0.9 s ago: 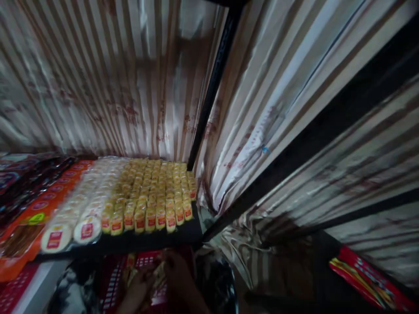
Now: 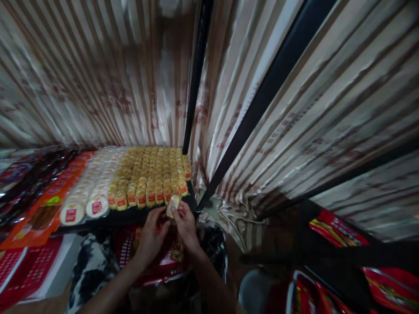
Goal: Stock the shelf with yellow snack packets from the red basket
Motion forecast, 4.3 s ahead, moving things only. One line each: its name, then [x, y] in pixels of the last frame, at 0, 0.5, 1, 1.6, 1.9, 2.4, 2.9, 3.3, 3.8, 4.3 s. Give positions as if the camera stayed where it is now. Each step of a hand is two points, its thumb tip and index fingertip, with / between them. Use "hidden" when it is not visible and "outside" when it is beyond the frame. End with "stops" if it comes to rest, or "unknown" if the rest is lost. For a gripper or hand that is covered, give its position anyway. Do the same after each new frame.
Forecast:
yellow snack packet with red label: [173, 206] [167, 203] [170, 207] [171, 208] [168, 194] [180, 170] [188, 174] stops
left hand: [167, 221]/[165, 209] [167, 212]/[164, 204] [164, 212]/[166, 209] [173, 208]/[173, 197] [170, 195]/[167, 184] [180, 172]/[179, 167] [187, 175]/[188, 168] [187, 176]/[189, 173] stops
right hand: [172, 208]/[175, 202] [175, 204]/[175, 199] [177, 203]/[180, 195] [175, 202]/[179, 192] [184, 198]/[185, 189] [178, 194]/[184, 182] [180, 194]/[187, 184] [184, 190]/[189, 183] [183, 190]/[187, 183] [187, 189]/[189, 182]

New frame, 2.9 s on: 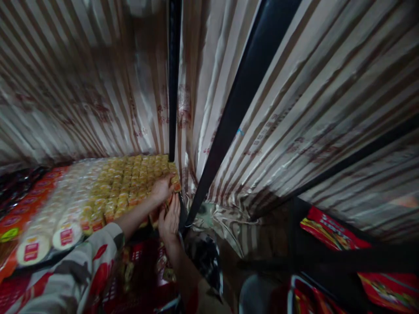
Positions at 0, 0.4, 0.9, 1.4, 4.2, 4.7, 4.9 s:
right hand: [166, 207]/[174, 195] [171, 202]/[177, 193] [170, 202]/[174, 193] [174, 201]/[177, 192] unknown

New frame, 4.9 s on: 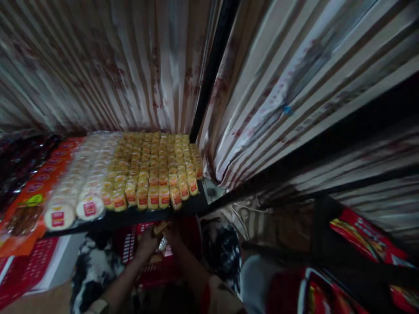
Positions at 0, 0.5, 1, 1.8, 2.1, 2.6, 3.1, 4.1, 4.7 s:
yellow snack packet with red label: hidden [162, 234] [165, 223] [201, 174] [201, 175] [203, 175] [202, 174] [201, 178] [201, 178]

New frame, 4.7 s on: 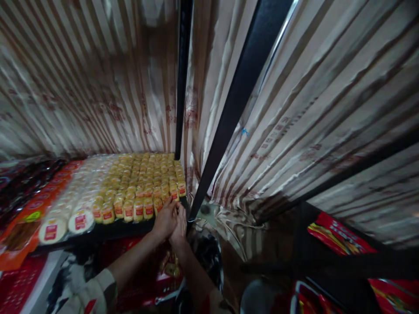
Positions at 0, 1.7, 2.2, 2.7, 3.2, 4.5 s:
left hand: [173, 213]/[179, 202] [175, 213]/[177, 204] [178, 212]/[176, 199] [176, 210]/[175, 198] [167, 215]/[169, 204] [162, 217]/[159, 206]

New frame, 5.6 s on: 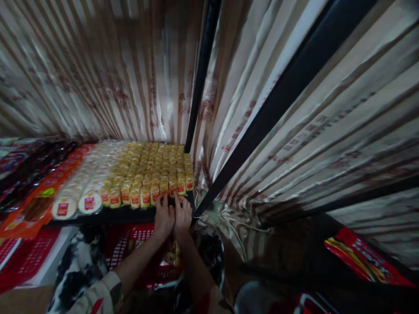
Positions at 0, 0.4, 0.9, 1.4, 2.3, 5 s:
left hand: [170, 204]/[169, 193] [169, 204]/[169, 193] [162, 212]/[167, 199] [156, 214]/[158, 199] [156, 212]/[156, 198] unknown

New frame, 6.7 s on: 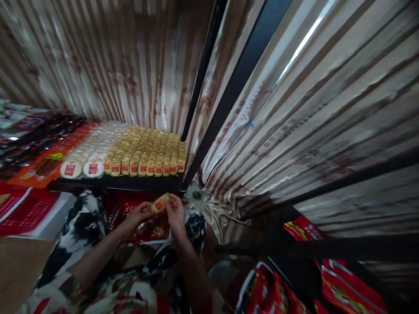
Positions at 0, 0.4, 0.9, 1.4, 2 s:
yellow snack packet with red label: [160, 203] [163, 193] [175, 173] [180, 170] [181, 168]
left hand: [156, 210]/[155, 207] [161, 199]/[161, 192] [173, 177]/[172, 176] [178, 173]/[178, 173] [179, 173]/[178, 167]
right hand: [166, 200]/[168, 195] [164, 193]/[166, 184] [170, 190]/[174, 180] [177, 181]/[180, 176] [178, 179]/[179, 176]

